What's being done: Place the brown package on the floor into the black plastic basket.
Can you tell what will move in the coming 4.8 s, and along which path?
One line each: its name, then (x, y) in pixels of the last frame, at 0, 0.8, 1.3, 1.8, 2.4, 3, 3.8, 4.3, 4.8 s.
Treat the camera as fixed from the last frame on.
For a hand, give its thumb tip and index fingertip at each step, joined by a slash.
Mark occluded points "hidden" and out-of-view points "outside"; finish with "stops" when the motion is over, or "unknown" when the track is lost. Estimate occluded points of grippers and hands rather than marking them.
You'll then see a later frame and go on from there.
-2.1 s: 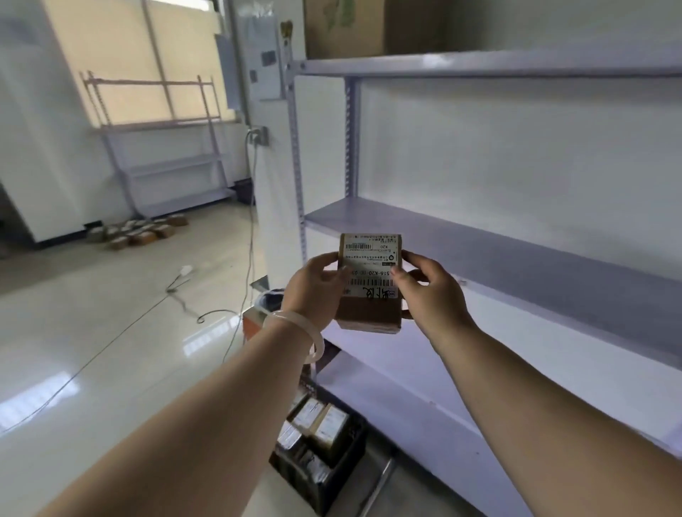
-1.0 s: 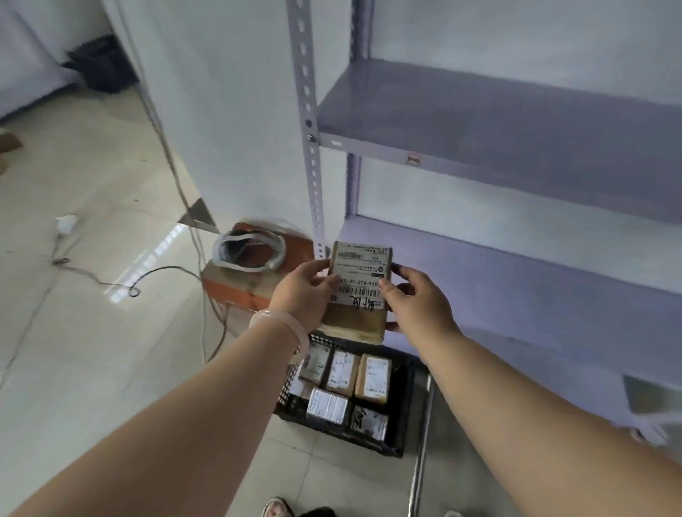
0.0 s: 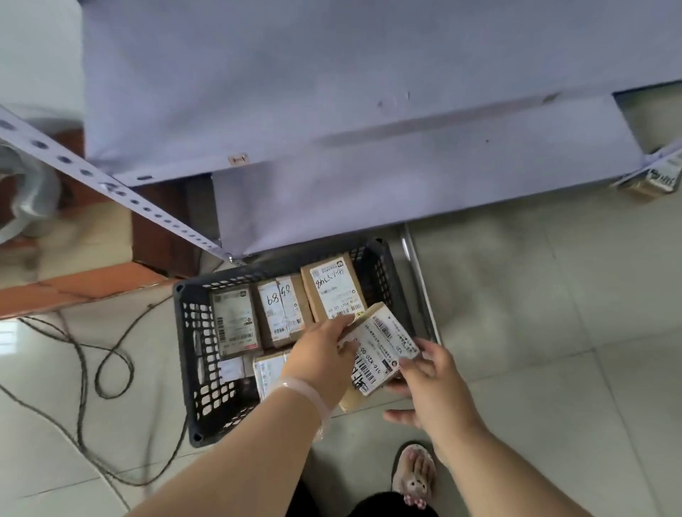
brown package with white shipping label: (375, 351) (357, 354) (356, 364) stops
left hand: (353, 334)/(352, 305) (334, 356)/(351, 318) (335, 369)/(354, 337) (412, 318)/(428, 292) outside unknown
right hand: (402, 361)/(410, 343) (376, 363)/(381, 362) (378, 364)/(383, 350) (464, 326)/(459, 305) outside unknown

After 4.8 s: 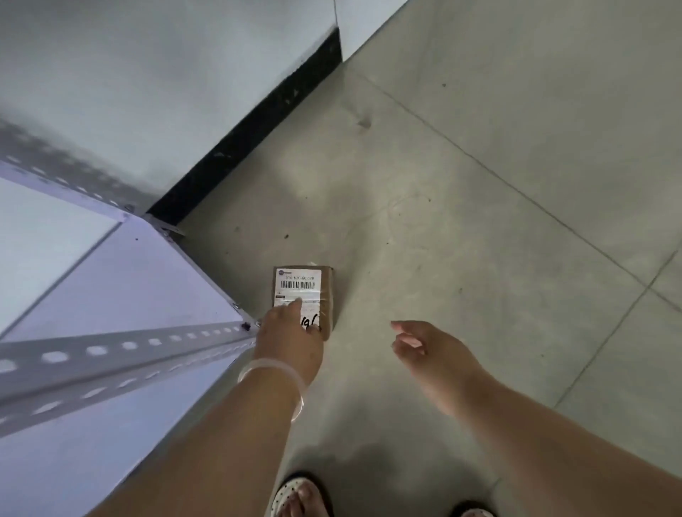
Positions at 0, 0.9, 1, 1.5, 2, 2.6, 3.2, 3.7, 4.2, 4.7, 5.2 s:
brown package marked 5686: (303, 301) (404, 324) (437, 300) hidden hidden hidden hidden hidden hidden hidden outside
left hand: (308, 324)/(295, 298) (383, 314)/(369, 291) (407, 291)/(386, 266) unknown
right hand: (399, 340)/(392, 323) (437, 308)/(447, 295) (476, 284)/(492, 265) unknown

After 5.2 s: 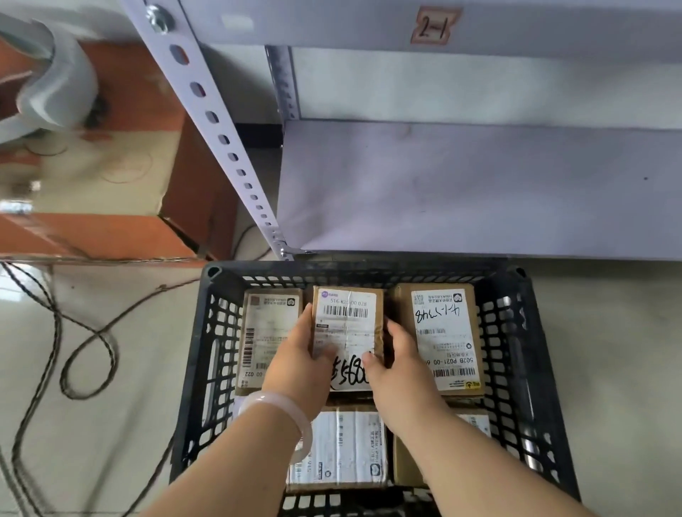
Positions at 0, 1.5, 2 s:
left hand: (330, 344)/(329, 302) (331, 332)/(319, 292) (329, 329)/(312, 293)
right hand: (366, 346)/(383, 311) (366, 333)/(382, 299) (367, 333)/(385, 297)

